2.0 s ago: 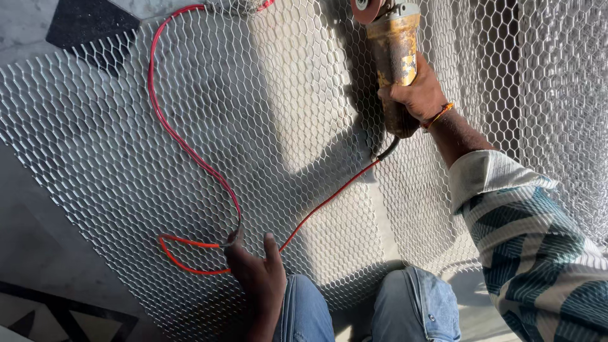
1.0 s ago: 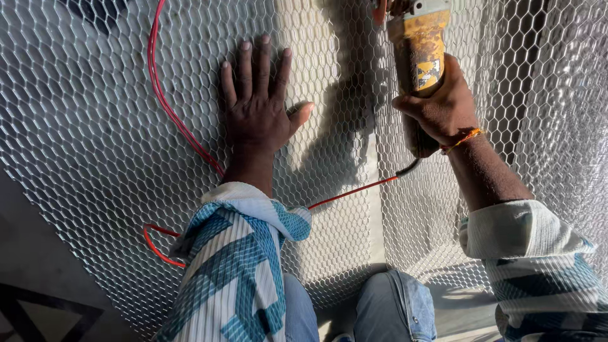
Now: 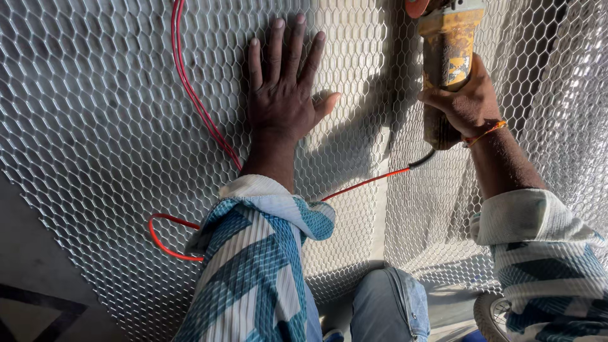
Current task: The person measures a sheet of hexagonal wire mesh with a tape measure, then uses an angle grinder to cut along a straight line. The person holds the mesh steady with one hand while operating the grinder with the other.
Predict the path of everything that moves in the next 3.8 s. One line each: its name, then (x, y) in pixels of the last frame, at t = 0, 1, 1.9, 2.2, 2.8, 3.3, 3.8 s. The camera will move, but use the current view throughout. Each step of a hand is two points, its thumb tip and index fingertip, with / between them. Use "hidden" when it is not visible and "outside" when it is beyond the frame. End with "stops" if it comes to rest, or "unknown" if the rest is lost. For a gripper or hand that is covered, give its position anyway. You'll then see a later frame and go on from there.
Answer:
left hand: (349, 88)/(326, 14) (353, 84)/(330, 3) (355, 79)/outside (356, 78)/outside (353, 78)/(325, 7) stops
right hand: (419, 95)/(445, 60) (423, 97)/(450, 59) (417, 97)/(450, 59) (418, 102)/(445, 68) (419, 108)/(442, 76) stops

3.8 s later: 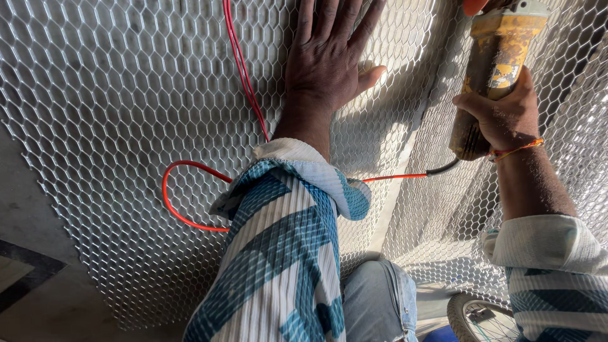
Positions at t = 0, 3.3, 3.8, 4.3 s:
yellow angle grinder with red cord: (494, 70) (510, 34) (509, 35) (514, 29)
right hand: (456, 98)/(489, 68) (466, 62)/(511, 21) (465, 61)/(506, 25) (474, 64)/(513, 30)

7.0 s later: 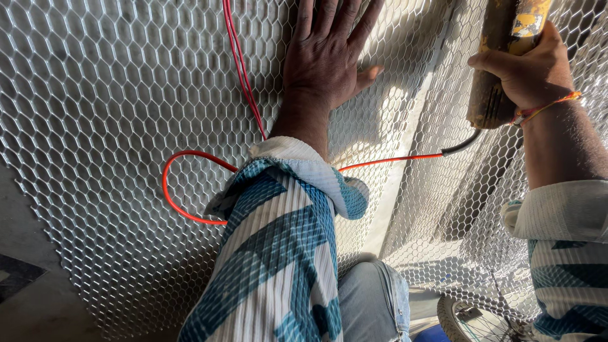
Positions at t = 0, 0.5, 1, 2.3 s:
yellow angle grinder with red cord: (511, 27) (513, 25) (511, 29) (556, 109)
right hand: (470, 57)/(513, 23) (465, 59)/(519, 22) (464, 63)/(516, 30) (525, 164)/(513, 124)

